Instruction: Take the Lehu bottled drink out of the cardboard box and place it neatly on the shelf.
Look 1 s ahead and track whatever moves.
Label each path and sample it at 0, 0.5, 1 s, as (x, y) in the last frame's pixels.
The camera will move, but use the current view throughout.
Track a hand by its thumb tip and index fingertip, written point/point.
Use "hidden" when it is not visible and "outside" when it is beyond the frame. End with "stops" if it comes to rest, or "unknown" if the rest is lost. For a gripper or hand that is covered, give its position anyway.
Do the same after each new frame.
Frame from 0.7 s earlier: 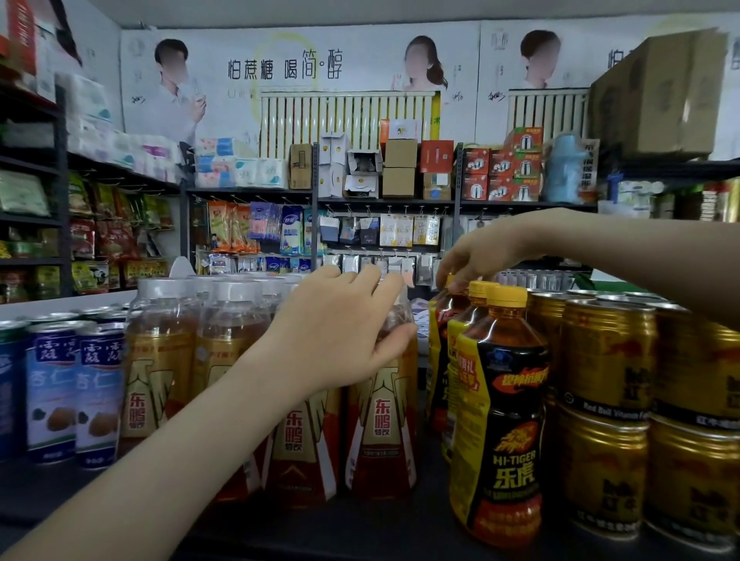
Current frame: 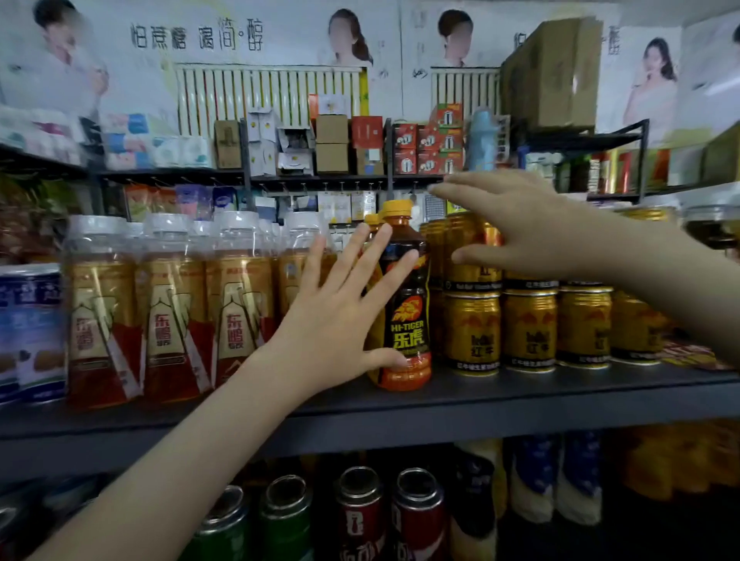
left hand: (410, 355)/(405, 250) (424, 365)/(410, 245) (515, 322)/(496, 246)
right hand: (446, 250)/(424, 177) (626, 316)/(662, 207) (642, 347)/(693, 244)

